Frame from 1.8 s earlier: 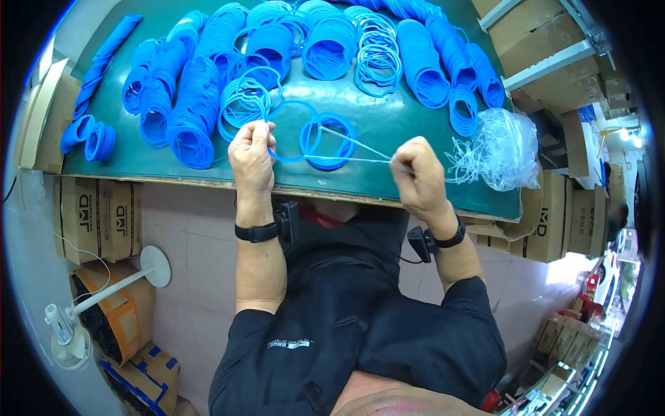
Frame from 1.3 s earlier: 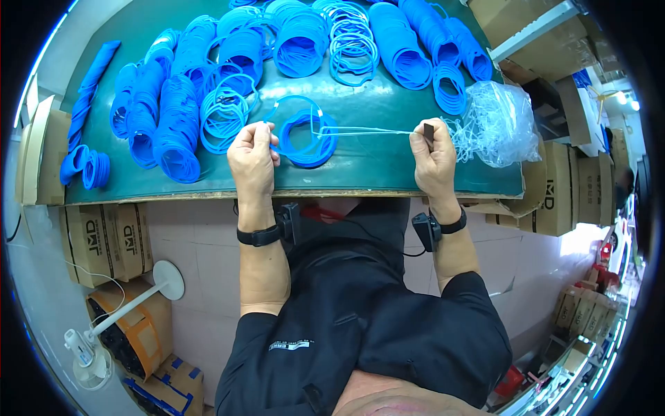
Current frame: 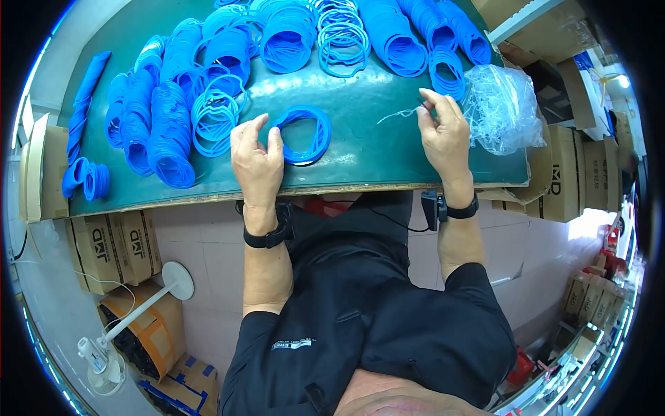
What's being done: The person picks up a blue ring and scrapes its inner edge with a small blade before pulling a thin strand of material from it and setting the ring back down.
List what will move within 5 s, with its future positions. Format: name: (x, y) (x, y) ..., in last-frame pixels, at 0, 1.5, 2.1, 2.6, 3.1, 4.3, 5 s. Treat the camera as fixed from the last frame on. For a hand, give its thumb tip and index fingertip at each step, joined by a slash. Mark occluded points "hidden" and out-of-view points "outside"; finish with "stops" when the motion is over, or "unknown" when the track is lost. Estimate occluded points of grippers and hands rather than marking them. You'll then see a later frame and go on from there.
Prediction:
small metal blade: (426, 105) hidden hidden (313, 120) (305, 104) (271, 130) (269, 133)
blue ring: hidden hidden (301, 135) (303, 142) (301, 139) (289, 148) (287, 149)
thin translucent strand: (399, 114) hidden (378, 120) stops
right hand: (423, 110)/(424, 93) (351, 44)/(353, 40) (304, 111)/(304, 101) (307, 125)/(307, 124) (302, 120)/(301, 108) (285, 134)/(289, 135) (287, 135)/(290, 136)

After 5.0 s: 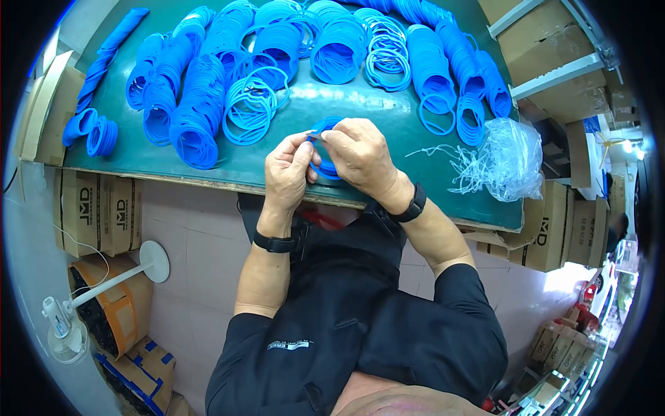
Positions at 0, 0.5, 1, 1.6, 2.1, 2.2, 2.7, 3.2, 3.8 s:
small metal blade: (315, 136) (316, 134) (314, 138) (315, 139) (325, 130) (325, 131) (316, 151) (320, 160) (390, 186)
blue ring: (328, 156) (329, 156) (329, 157) (330, 158) (331, 151) (332, 152) (332, 159) (329, 162) (300, 137)
right hand: (331, 143)/(335, 145) (331, 143)/(335, 144) (332, 146)/(333, 146) (334, 148)/(332, 142) (335, 136)/(336, 131) (333, 136)/(333, 133) (326, 143)/(329, 141) (329, 149)/(328, 146) (389, 181)/(388, 176)

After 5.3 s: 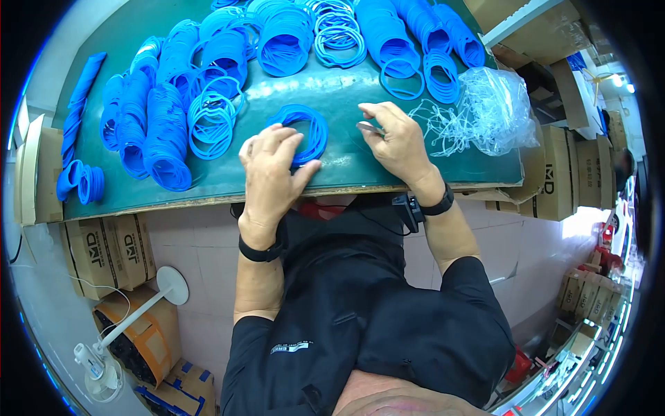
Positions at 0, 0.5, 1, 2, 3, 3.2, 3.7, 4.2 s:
small metal blade: (374, 129) (338, 143) (336, 141) (334, 142) (369, 145) (375, 133) (440, 117) (385, 76)
small stack of blue rings: (299, 135) (292, 153) (287, 177) (106, 186) stops
tangle of translucent strands: (448, 129) (448, 129) (448, 129) (448, 129) (448, 129) (448, 129) (469, 119) (451, 127)
left hand: (311, 164)/(301, 138) (311, 194)/(305, 168) (294, 199)/(299, 196) (120, 188)/(110, 184) (196, 180)/(187, 170) (265, 167)/(259, 155) (279, 166)/(272, 155) (277, 165)/(273, 156)
right hand: (367, 127)/(363, 108) (328, 145)/(325, 125) (327, 148)/(323, 129) (327, 147)/(323, 129) (370, 144)/(366, 128) (388, 134)/(382, 119) (442, 122)/(441, 104) (386, 86)/(395, 80)

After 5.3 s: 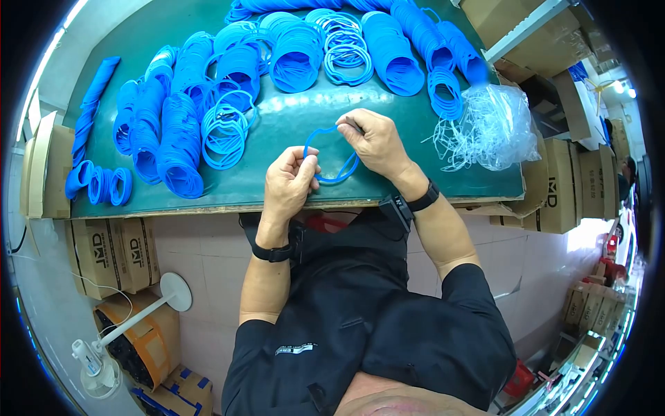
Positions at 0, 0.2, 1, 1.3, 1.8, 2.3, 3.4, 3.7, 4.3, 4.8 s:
small metal blade: (351, 124) (344, 126) (316, 133) (314, 143) (313, 141) (309, 143) (318, 158) (322, 155) (332, 178) hidden
blue ring: (331, 155) (332, 164) (328, 157) (329, 155) (327, 152) (326, 154) (332, 160) (330, 164) (313, 161) (283, 146)
thin translucent strand: hidden hidden hidden hidden hidden hidden hidden hidden (313, 168) (344, 171)
right hand: (341, 129)/(344, 124) (334, 135)/(336, 129) (326, 140)/(329, 135) (325, 144)/(328, 144) (325, 144)/(329, 147) (327, 144)/(328, 147) (328, 148)/(327, 143) (330, 149)/(327, 142) (341, 168)/(334, 164) (389, 184)/(394, 186)

